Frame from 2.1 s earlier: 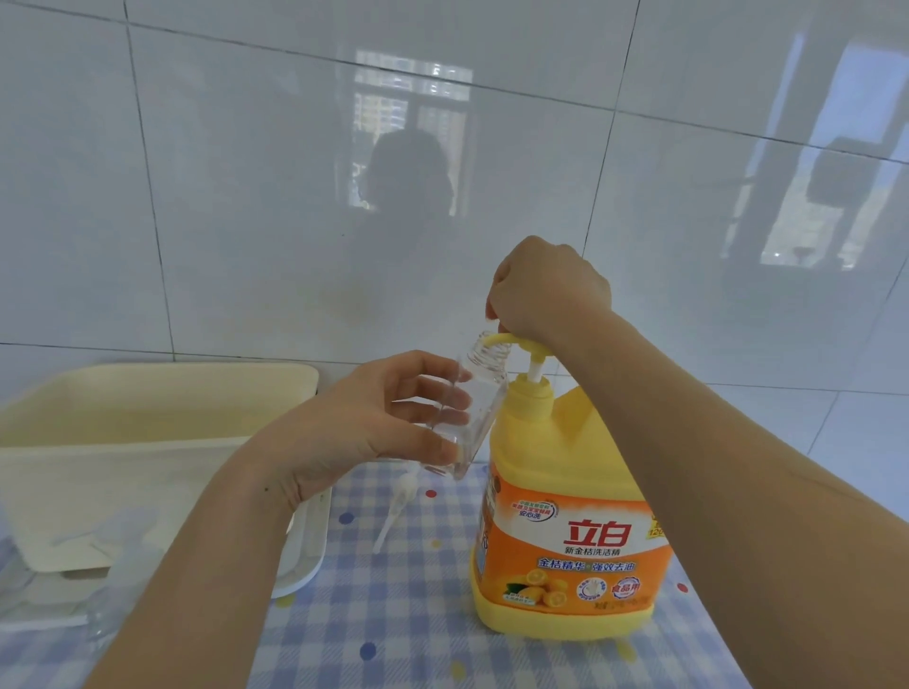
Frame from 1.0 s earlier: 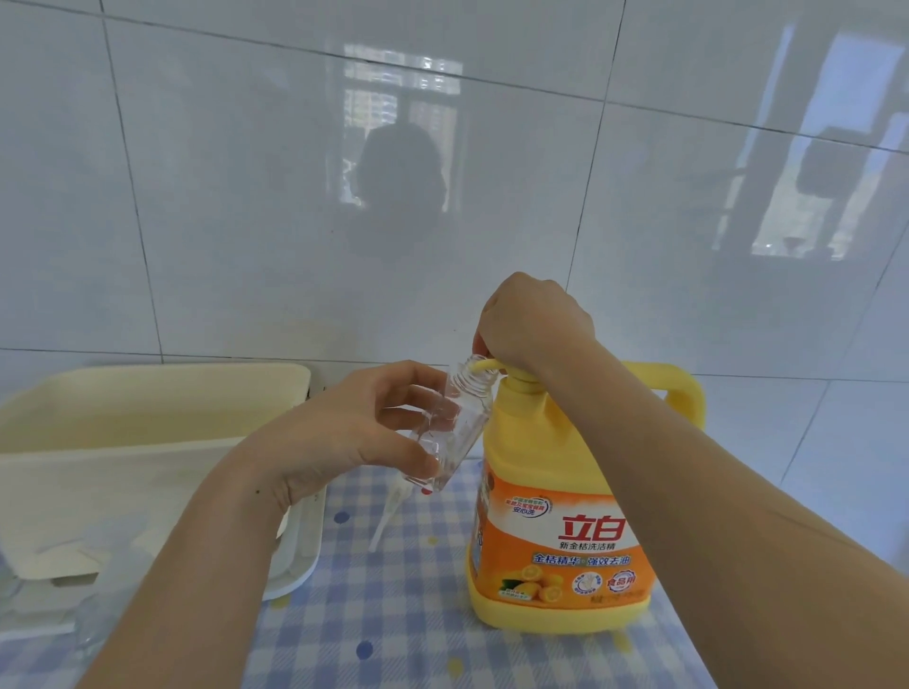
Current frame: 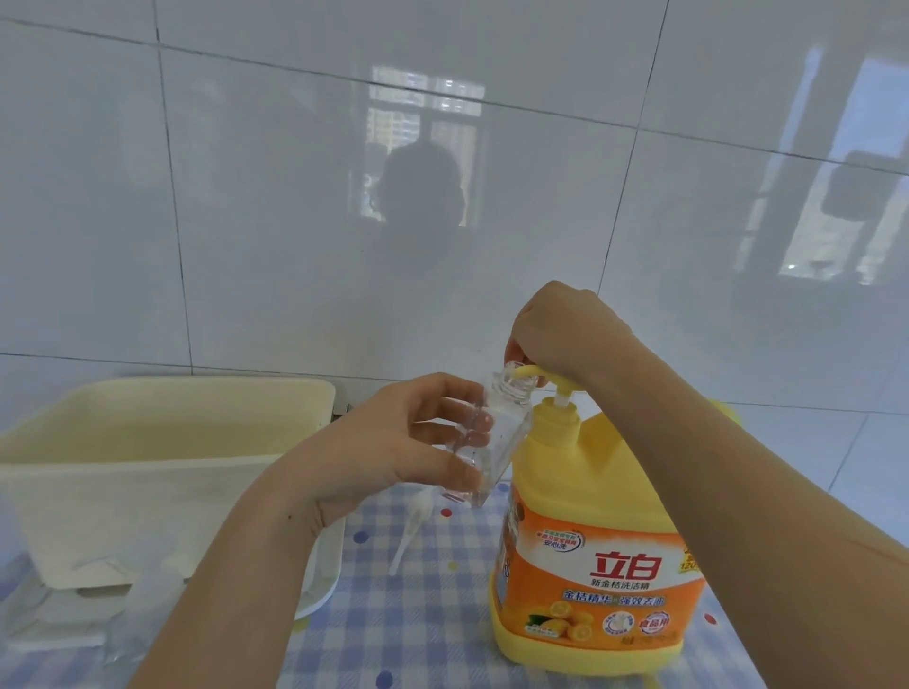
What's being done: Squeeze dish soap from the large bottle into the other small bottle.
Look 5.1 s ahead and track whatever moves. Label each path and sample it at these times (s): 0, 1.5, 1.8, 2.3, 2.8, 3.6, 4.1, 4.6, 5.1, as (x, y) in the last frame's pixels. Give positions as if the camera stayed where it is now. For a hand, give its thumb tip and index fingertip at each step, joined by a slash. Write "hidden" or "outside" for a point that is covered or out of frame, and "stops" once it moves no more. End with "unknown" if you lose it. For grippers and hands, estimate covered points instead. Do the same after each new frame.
small clear plastic bottle: (491, 438) (484, 432) (482, 452) (484, 453) (491, 430) (478, 450) (488, 438) (490, 432) (478, 449)
left hand: (479, 489)/(491, 410) (480, 490)/(488, 404) (468, 502)/(488, 415) (460, 522)/(492, 432) (481, 504)/(498, 411) (465, 522)/(488, 425) (478, 506)/(497, 415) (489, 501)/(494, 404) (468, 514)/(485, 423)
right hand: (532, 344)/(509, 360) (539, 323)/(514, 328) (541, 349)/(510, 351) (543, 342)/(521, 348) (548, 319)/(521, 323) (541, 346)/(514, 348) (550, 311)/(517, 316) (544, 328)/(514, 332) (539, 352)/(509, 355)

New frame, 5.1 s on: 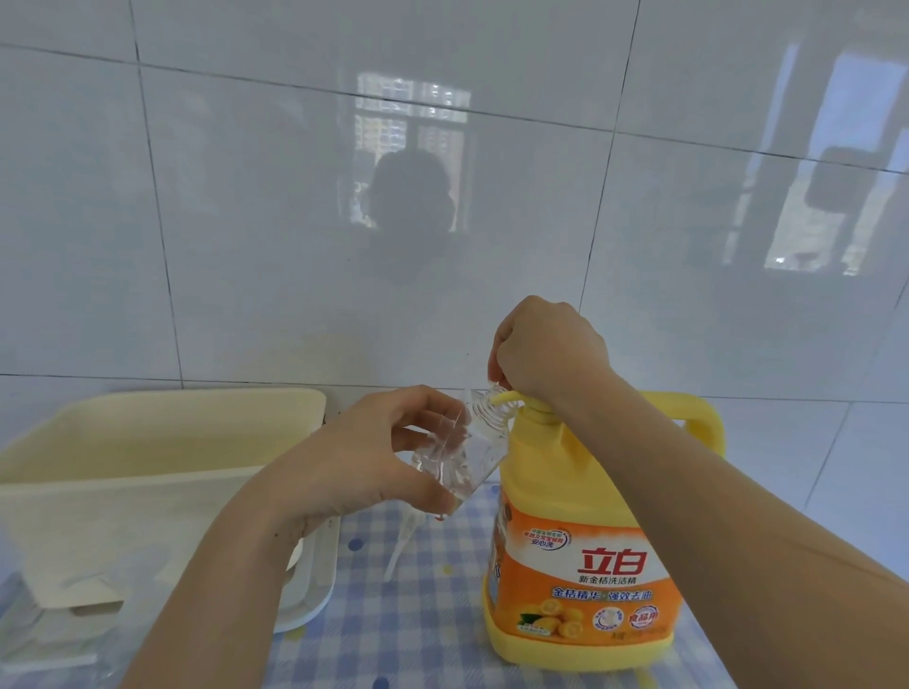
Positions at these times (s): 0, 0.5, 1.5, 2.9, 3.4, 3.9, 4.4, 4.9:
left hand: (457, 516)/(473, 425) (470, 509)/(478, 417) (468, 506)/(481, 419) (482, 487)/(479, 396) (469, 500)/(480, 414) (485, 483)/(488, 406) (460, 511)/(481, 425) (453, 525)/(476, 435)
right hand: (525, 354)/(496, 358) (528, 335)/(500, 340) (520, 356)/(493, 359) (528, 335)/(504, 340) (525, 351)/(501, 355) (533, 319)/(506, 320) (530, 326)/(505, 328) (521, 354)/(499, 358)

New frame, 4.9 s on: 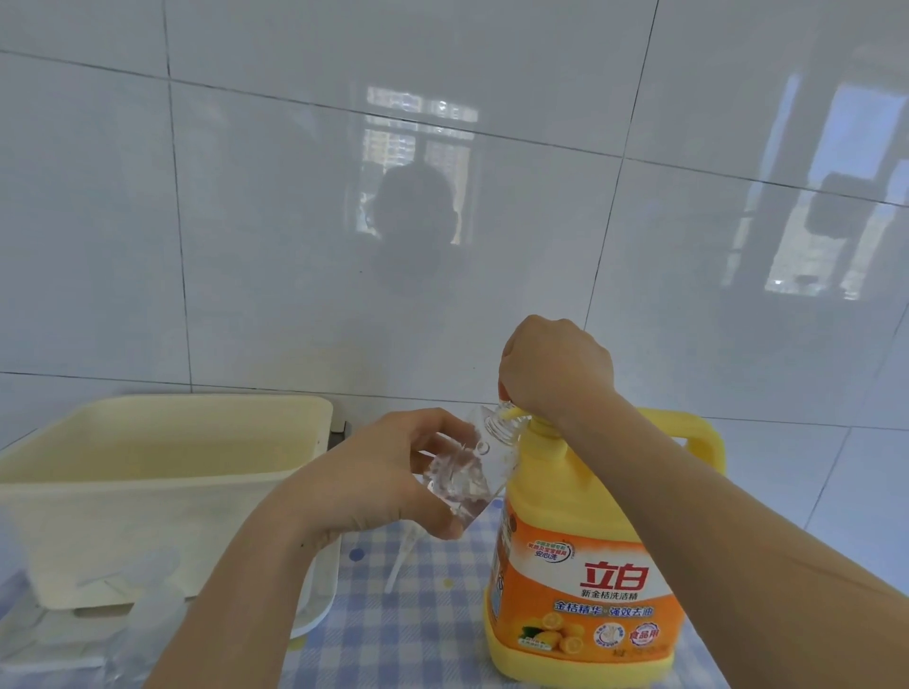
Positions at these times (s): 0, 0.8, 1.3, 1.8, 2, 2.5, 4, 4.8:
small clear plastic bottle: (472, 469) (482, 452) (475, 469) (478, 469) (485, 452) (483, 446) (485, 455) (480, 476)
left hand: (459, 538)/(483, 449) (477, 515)/(493, 430) (473, 536)/(490, 448) (479, 533)/(496, 445) (487, 518)/(497, 432) (491, 506)/(494, 421) (497, 518)/(500, 435) (487, 530)/(500, 458)
right hand: (529, 370)/(506, 373) (533, 342)/(511, 349) (529, 375)/(506, 373) (529, 369)/(507, 370) (533, 335)/(512, 338) (531, 344)/(511, 349) (536, 344)/(513, 350) (531, 375)/(507, 383)

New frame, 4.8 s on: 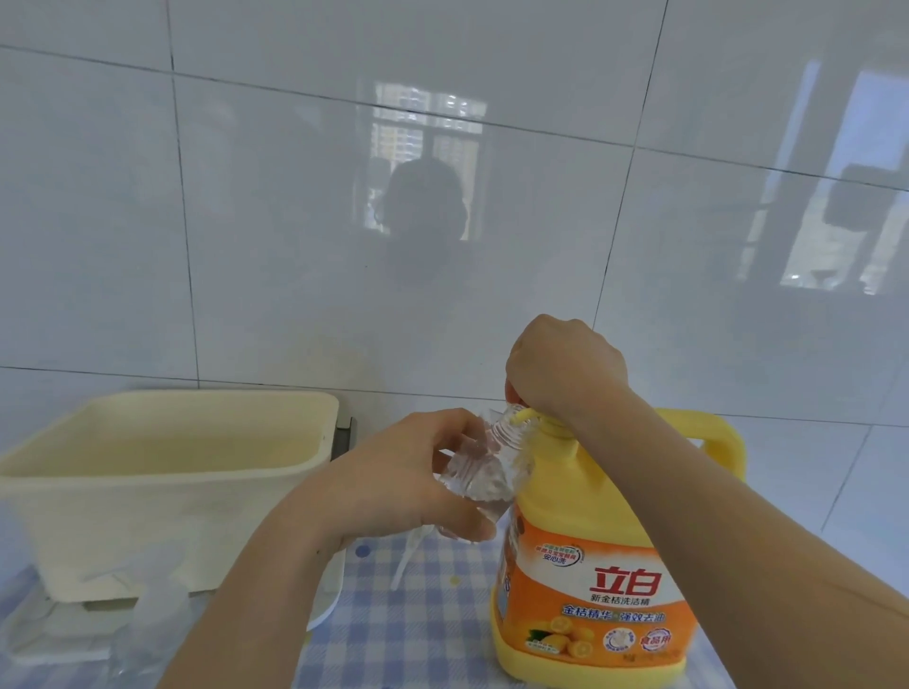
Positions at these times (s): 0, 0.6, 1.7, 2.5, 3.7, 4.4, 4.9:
small clear plastic bottle: (486, 473) (491, 459) (484, 469) (491, 454) (496, 464) (489, 451) (490, 448)
left hand: (493, 528)/(507, 455) (508, 517)/(511, 424) (497, 519)/(508, 438) (521, 499)/(511, 419) (535, 509)/(514, 442) (527, 491)/(503, 422) (529, 486)/(503, 427)
right hand: (538, 370)/(514, 378) (543, 331)/(520, 339) (527, 365)/(497, 375) (505, 301)/(504, 278) (526, 322)/(527, 342) (504, 325)/(537, 360) (488, 280)/(516, 268)

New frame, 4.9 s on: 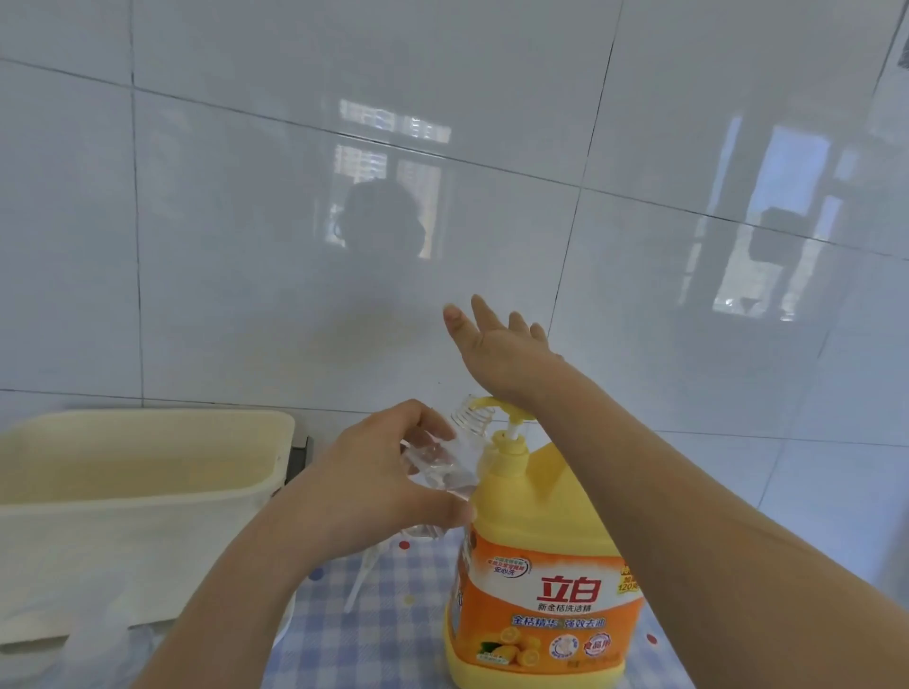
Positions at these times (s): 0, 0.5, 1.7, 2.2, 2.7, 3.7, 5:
small clear plastic bottle: (446, 466) (443, 481) (442, 476) (435, 482) (436, 478) (438, 473) (443, 464)
left hand: (482, 502)/(459, 446) (476, 515)/(459, 449) (477, 508)/(458, 437) (463, 517)/(453, 442) (463, 513)/(455, 442) (468, 505)/(458, 437) (481, 490)/(465, 429)
right hand: (448, 305)/(475, 294) (452, 331)/(476, 317) (468, 334)/(476, 329) (465, 347)/(470, 347) (460, 348)/(469, 340) (476, 345)/(468, 367) (488, 332)/(481, 358)

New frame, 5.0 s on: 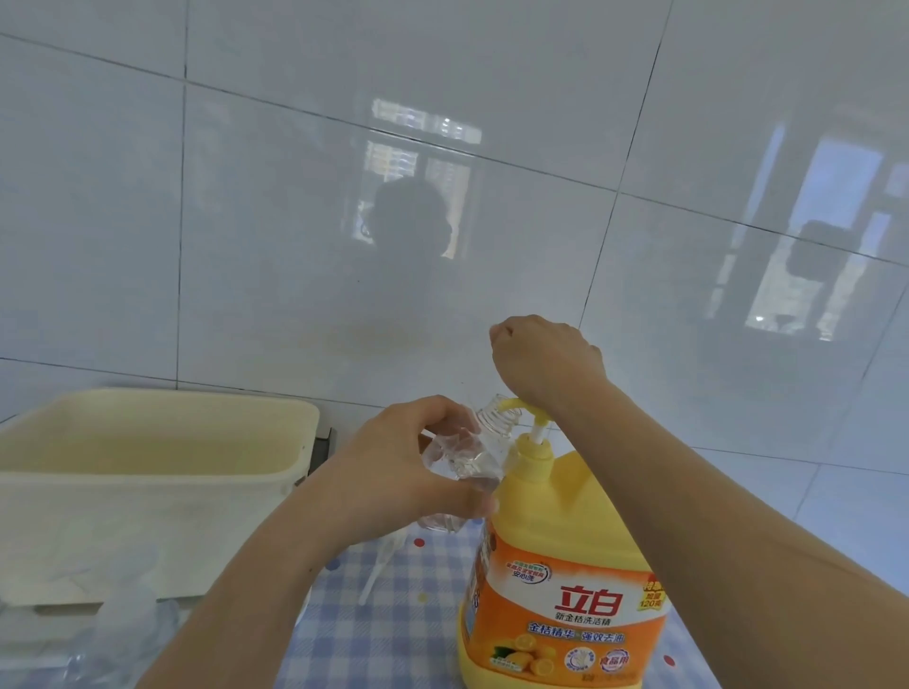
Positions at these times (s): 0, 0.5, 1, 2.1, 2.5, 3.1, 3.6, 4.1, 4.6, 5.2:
small clear plastic bottle: (466, 463) (456, 477) (460, 478) (460, 490) (462, 486) (473, 467) (461, 480) (465, 490) (476, 482) (477, 467)
left hand: (503, 492)/(489, 430) (489, 508)/(479, 441) (488, 516)/(479, 442) (488, 531)/(490, 463) (489, 526)/(491, 460) (511, 501)/(498, 439) (499, 511)/(492, 446) (500, 532)/(501, 459) (517, 523)/(506, 447) (515, 503)/(494, 434)
right hand: (516, 333)/(506, 360) (514, 378)/(505, 389) (516, 391)/(501, 395) (525, 398)/(508, 395) (522, 398)/(506, 395) (514, 353)/(487, 348) (520, 391)/(498, 401) (509, 379)/(508, 396) (519, 354)/(493, 356) (522, 368)/(512, 375)

